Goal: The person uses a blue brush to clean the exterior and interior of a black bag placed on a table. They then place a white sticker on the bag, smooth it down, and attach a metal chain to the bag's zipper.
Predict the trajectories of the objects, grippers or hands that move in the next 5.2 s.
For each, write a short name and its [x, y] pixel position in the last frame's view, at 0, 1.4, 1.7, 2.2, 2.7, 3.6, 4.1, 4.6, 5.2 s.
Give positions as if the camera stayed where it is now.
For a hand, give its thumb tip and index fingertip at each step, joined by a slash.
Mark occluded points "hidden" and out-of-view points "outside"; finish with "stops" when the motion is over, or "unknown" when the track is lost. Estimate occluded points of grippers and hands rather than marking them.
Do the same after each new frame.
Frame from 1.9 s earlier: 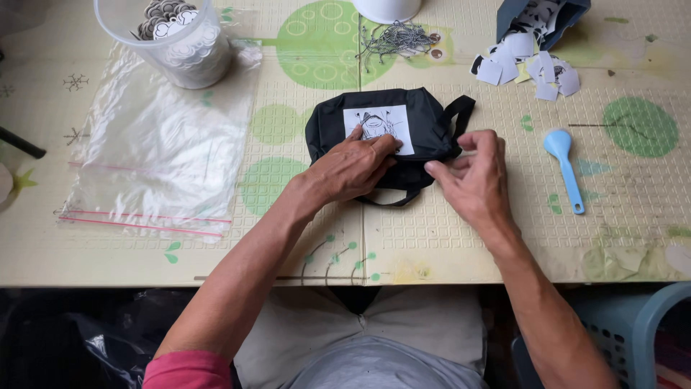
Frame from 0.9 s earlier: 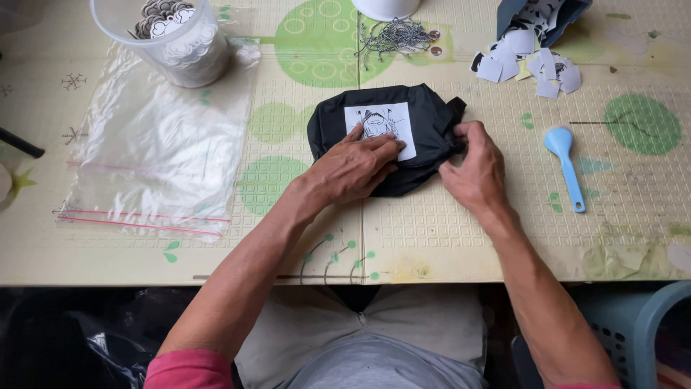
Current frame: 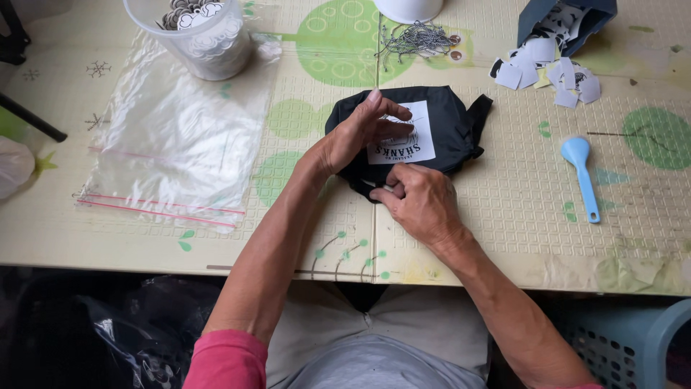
black zip pouch with white printed patch: [399, 137] [387, 130] [392, 129] [394, 132] [393, 131] [394, 131] [392, 133] stops
left hand: [373, 89]/[411, 113] [359, 178]/[357, 170] [373, 181]/[381, 157] [406, 173]/[411, 161] [402, 175]/[407, 165] [403, 168]/[409, 164] [399, 173]/[408, 167] [398, 178]/[405, 175] [405, 177]/[403, 171]
right hand: [376, 192]/[391, 186] [417, 169]/[430, 161] [425, 172]/[438, 163] [438, 175]/[462, 161] [444, 163]/[459, 160] [454, 170]/[449, 160] [456, 169]/[445, 171] [456, 170]/[448, 171] [435, 177]/[438, 175]

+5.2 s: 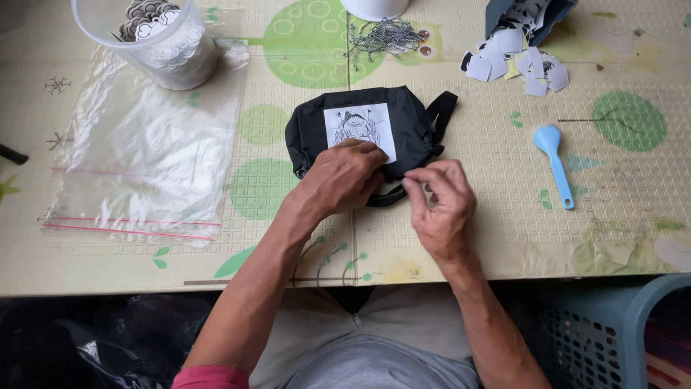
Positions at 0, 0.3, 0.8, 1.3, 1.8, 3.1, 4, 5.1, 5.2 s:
black zip pouch with white printed patch: [361, 136] [363, 137] [363, 137] [353, 141] [359, 140] [370, 164] stops
left hand: [380, 178]/[378, 172] [376, 174]/[376, 173] [376, 176]/[385, 171] [359, 186]/[363, 179] [393, 177]/[400, 174] [390, 186]/[375, 130] [394, 190]/[378, 124] [365, 104]/[362, 98] [361, 104]/[357, 97]
right hand: [407, 177]/[410, 174] [388, 183]/[402, 182] [401, 178]/[409, 186] [462, 162]/[469, 169] [412, 181]/[419, 177] [381, 162]/[395, 126] [500, 80]/[501, 78] [379, 106]/[383, 103] [372, 111]/[378, 97]

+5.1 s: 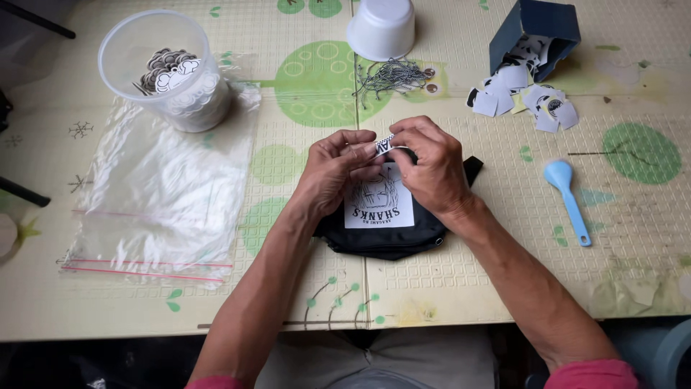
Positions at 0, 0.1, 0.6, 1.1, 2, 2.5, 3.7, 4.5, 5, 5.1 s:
small white NAWRI sticker: [381, 147] [379, 145] [375, 147] [379, 151] [377, 153] [377, 154] [360, 184] stops
left hand: [375, 146]/[371, 139] [371, 146]/[367, 138] [376, 149]/[372, 136] [372, 145]/[372, 136] [383, 157]/[371, 140] [377, 157]/[365, 145] [353, 185]/[352, 168] [351, 203]/[353, 185] stops
right hand: [389, 148]/[393, 146] [383, 153]/[388, 141] [394, 145]/[393, 136] [389, 150]/[389, 138] [386, 154]/[389, 144] [385, 154]/[392, 146] [373, 186]/[374, 179] [380, 184]/[379, 177] [394, 167]/[394, 165] [406, 155]/[403, 156]

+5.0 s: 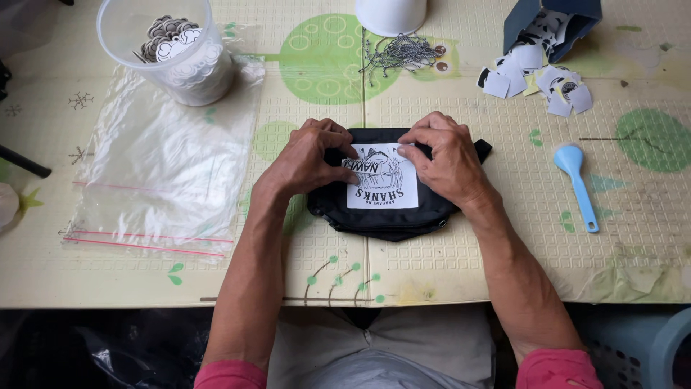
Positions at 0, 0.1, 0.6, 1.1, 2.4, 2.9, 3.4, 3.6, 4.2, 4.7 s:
short metal ball chain: hidden hidden hidden hidden [454, 9] [437, 4] [418, 8] [364, 93] [349, 133] [359, 134]
left hand: [358, 181]/[359, 159] [358, 181]/[358, 161] [342, 114]/[337, 128] [329, 94]/[326, 111] [322, 88]/[319, 107] [322, 89]/[320, 107] [325, 86]/[319, 84] [342, 101]/[327, 85] [340, 107]/[323, 97] [351, 114]/[333, 98]
right hand: [402, 146]/[401, 145] [414, 135]/[411, 135] [441, 60]/[437, 59] [413, 42]/[416, 38] outside/[453, 0] [436, 1]/outside outside [359, 76]/[360, 82] [351, 133]/[357, 133] [362, 135]/[365, 134]

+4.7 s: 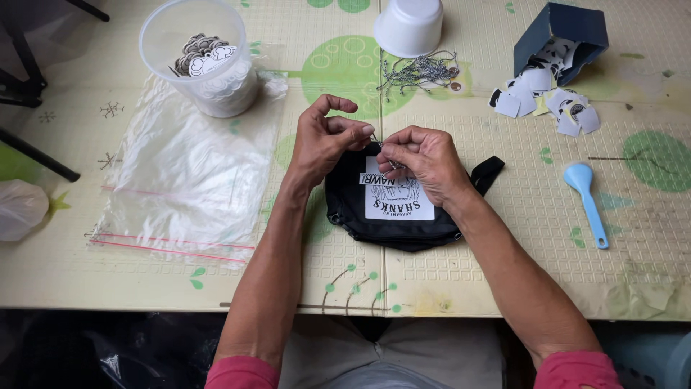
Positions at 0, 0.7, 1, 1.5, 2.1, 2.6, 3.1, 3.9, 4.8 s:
short metal ball chain: [379, 147] [373, 144] [373, 145] [377, 152] [446, 233] [475, 310] [475, 291] [502, 269] [463, 237]
left hand: [373, 128]/[355, 113] [362, 128]/[355, 116] [361, 130]/[354, 116] [370, 131]/[362, 119] [439, 215]/[440, 198] [466, 304]/[461, 292] [474, 291]/[466, 286] [470, 253]/[474, 246] [450, 233]/[448, 218]
right hand: [382, 148]/[384, 147] [381, 151]/[383, 148] [383, 152]/[384, 149] [384, 162]/[383, 157] [456, 240]/[450, 244] [476, 316]/[485, 304] [478, 296]/[484, 294] [499, 266]/[513, 261] [470, 236]/[480, 226]

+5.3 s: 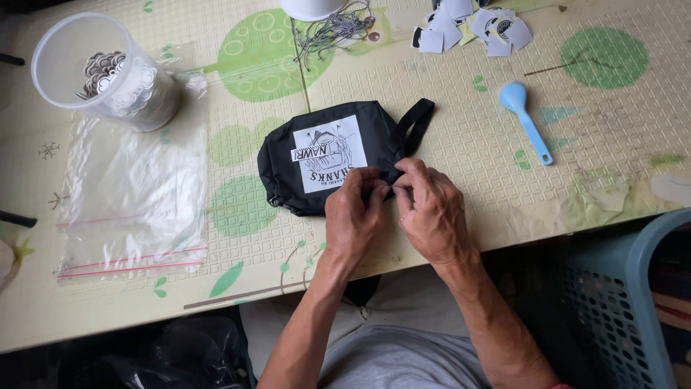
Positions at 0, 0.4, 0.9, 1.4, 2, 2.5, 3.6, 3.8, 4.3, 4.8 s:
short metal ball chain: [392, 188] [388, 188] [388, 189] [386, 186] [379, 185] stops
left hand: [384, 188]/[378, 172] [378, 186]/[373, 168] [378, 187]/[374, 165] [375, 182]/[370, 174] [370, 182]/[365, 176] [367, 181]/[365, 172] [373, 180]/[362, 174] [372, 179]/[363, 174] [364, 175]/[361, 174] [369, 179]/[362, 174]
right hand: [399, 184]/[396, 169] [393, 185]/[396, 172] [392, 185]/[397, 177] [396, 188]/[388, 175] [380, 187]/[382, 182] [382, 183]/[384, 184] [381, 185]/[381, 180] [381, 186]/[380, 182] stops

